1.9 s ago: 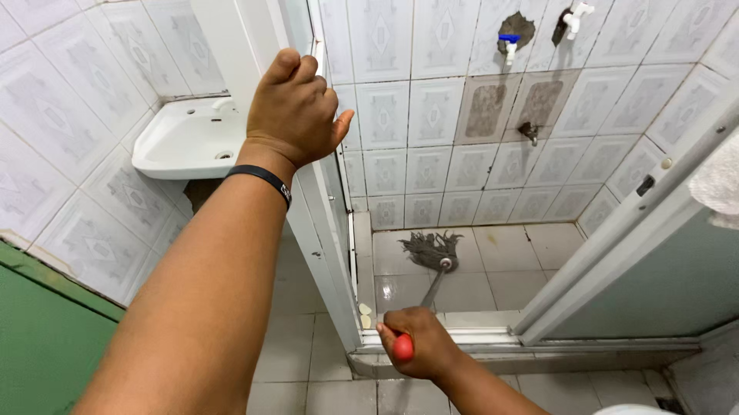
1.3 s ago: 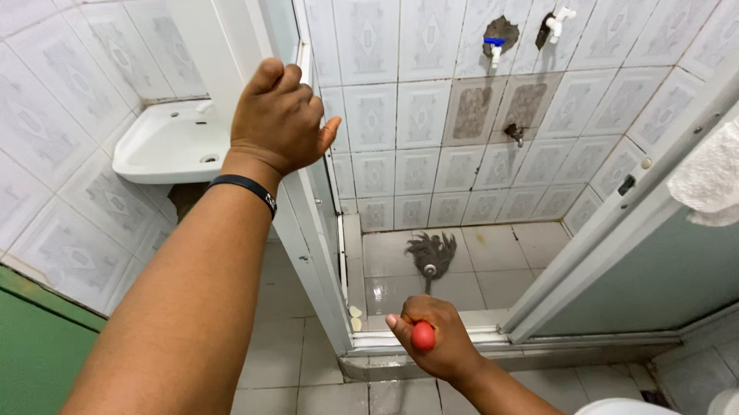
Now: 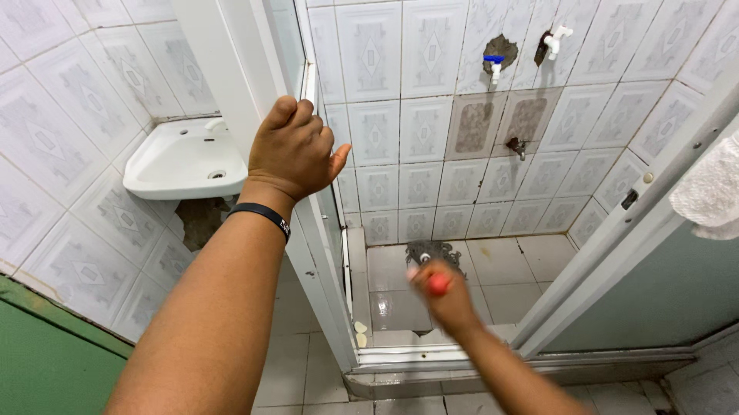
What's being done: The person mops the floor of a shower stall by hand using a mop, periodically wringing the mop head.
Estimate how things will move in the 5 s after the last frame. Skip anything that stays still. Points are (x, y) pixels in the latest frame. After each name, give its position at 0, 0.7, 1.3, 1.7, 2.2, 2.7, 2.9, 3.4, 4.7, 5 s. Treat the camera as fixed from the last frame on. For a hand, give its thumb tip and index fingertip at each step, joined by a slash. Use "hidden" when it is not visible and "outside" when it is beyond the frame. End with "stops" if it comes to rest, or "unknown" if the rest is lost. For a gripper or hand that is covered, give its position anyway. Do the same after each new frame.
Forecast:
grey string mop with red-tipped handle: (433, 274) (440, 266) (439, 285) (430, 284) (442, 274) (394, 290) (399, 285) (495, 256) (430, 277) (442, 272)
left hand: (346, 143)/(308, 151) (343, 147)/(306, 151) (346, 155)/(312, 160) (346, 156)/(314, 159) (348, 160)/(314, 162) (346, 159)/(314, 166) (344, 156)/(314, 165) (347, 156)/(315, 166) (344, 162)/(318, 171) (412, 274)/(398, 233)
right hand: (409, 276)/(420, 288) (453, 234)/(463, 263) (465, 276)/(483, 294) (451, 280)/(461, 303) (486, 264)/(489, 283) (384, 307)/(405, 322) (374, 315)/(394, 323) (493, 261)/(496, 273) (449, 268)/(467, 288) (452, 230)/(472, 253)

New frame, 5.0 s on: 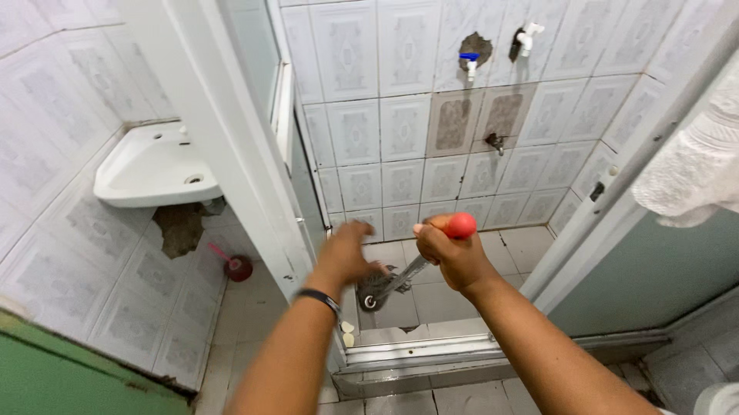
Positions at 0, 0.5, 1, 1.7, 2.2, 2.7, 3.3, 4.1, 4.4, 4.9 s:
grey string mop with red-tipped handle: (411, 270) (440, 219) (419, 238) (473, 194) (473, 164) (427, 179) (398, 176) (428, 186) (471, 164) (400, 201)
left hand: (386, 272)/(372, 232) (454, 233)/(430, 256) (438, 243)/(435, 250) (496, 207)/(482, 223) (486, 194)/(460, 209) (432, 210)/(424, 220) (414, 187)/(404, 202) (446, 187)/(441, 178) (488, 181)/(467, 208) (417, 212)/(412, 216)
right hand: (420, 228)/(440, 249) (439, 151)/(442, 165) (387, 179)/(412, 211) (450, 121)/(465, 146) (484, 78)/(487, 96) (448, 76)/(455, 106) (398, 116)/(412, 142) (411, 137)/(426, 161) (483, 75)/(499, 97) (402, 148)/(409, 174)

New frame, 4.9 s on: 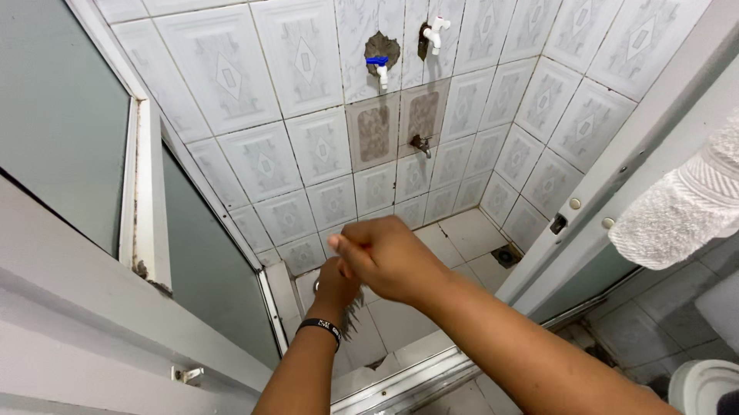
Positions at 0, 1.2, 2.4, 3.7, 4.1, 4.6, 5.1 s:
grey string mop with red-tipped handle: (344, 274) (359, 240) (439, 248) (307, 241) (299, 272) (347, 240) (354, 288)
left hand: (366, 265)/(360, 267) (377, 251)/(364, 267) (460, 231)/(458, 210) (332, 241)/(331, 274) (320, 250)/(320, 259) (369, 239)/(363, 270) (370, 244)/(360, 237)
right hand: (331, 239)/(350, 268) (320, 130)/(353, 164) (385, 186)/(421, 205) (220, 131)/(249, 167) (226, 224)/(259, 239) (269, 142)/(306, 164) (281, 231)/(311, 238)

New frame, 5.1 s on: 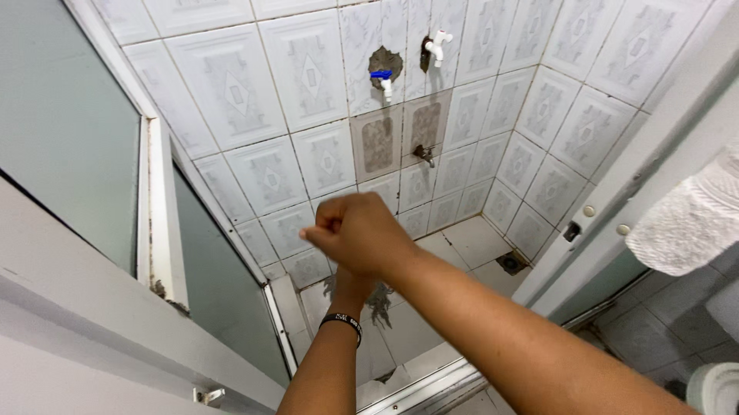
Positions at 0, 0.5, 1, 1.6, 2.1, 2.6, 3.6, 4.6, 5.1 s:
grey string mop with red-tipped handle: (372, 290) (391, 271) (432, 267) (469, 243) (437, 258) (361, 294) (324, 290) (388, 272) (400, 231)
left hand: (384, 247)/(372, 240) (415, 256)/(411, 268) (442, 266)/(439, 252) (443, 261)/(438, 252) (457, 273)/(432, 290) (374, 285)/(365, 291) (342, 276)/(338, 301) (406, 236)/(393, 228) (414, 245)/(407, 253)
right hand: (304, 235)/(333, 241) (331, 224)/(361, 227) (398, 218)/(411, 219) (397, 226)/(413, 231) (392, 154)/(413, 177) (341, 260)/(367, 271) (266, 254)/(318, 250) (341, 217)/(372, 221) (378, 155)/(411, 163)

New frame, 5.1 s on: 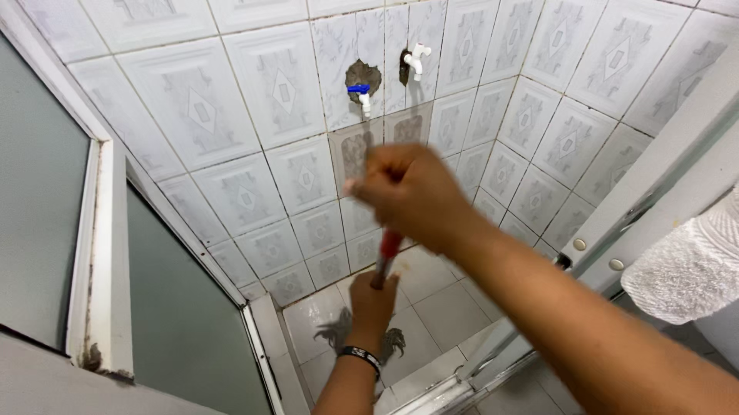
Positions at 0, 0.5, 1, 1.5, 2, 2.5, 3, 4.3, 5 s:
grey string mop with red-tipped handle: (383, 266) (357, 293) (310, 321) (405, 271) (459, 243) (353, 263) (406, 276) (327, 270) (303, 301)
left hand: (399, 274)/(391, 283) (367, 293)/(358, 308) (350, 315)/(335, 308) (367, 328)/(347, 310) (363, 321)/(344, 310) (404, 290)/(403, 269) (425, 262)/(423, 254) (350, 259)/(339, 292) (324, 280)/(320, 293)
right hand: (355, 190)/(394, 200) (343, 247)/(369, 257) (261, 372)/(301, 378) (350, 279)/(355, 281) (441, 252)/(454, 255) (340, 262)/(356, 267) (343, 205)/(375, 208) (271, 177)/(311, 195) (223, 236)/(284, 274)

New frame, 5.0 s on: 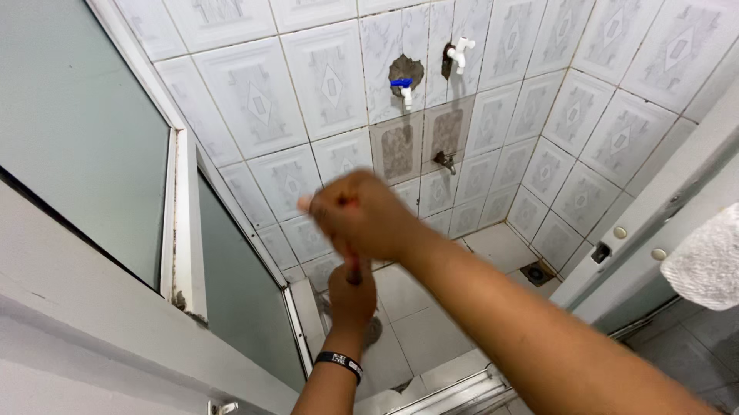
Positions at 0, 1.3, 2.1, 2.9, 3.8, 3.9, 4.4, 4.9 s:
grey string mop with red-tipped handle: (353, 272) (382, 268) (400, 299) (478, 227) (480, 275) (493, 262) (469, 259) (413, 298)
left hand: (369, 260)/(365, 272) (415, 258)/(422, 239) (405, 319)/(397, 294) (357, 257)/(341, 251) (369, 222)/(356, 218) (364, 227)/(350, 223) (361, 258)/(355, 246) (424, 275)/(419, 251)
right hand: (301, 205)/(346, 240) (361, 266)/(384, 278) (322, 319)/(336, 325) (468, 224)/(476, 231) (438, 310)/(447, 310) (463, 293)/(472, 292) (407, 255)/(422, 257) (367, 250)/(384, 258)

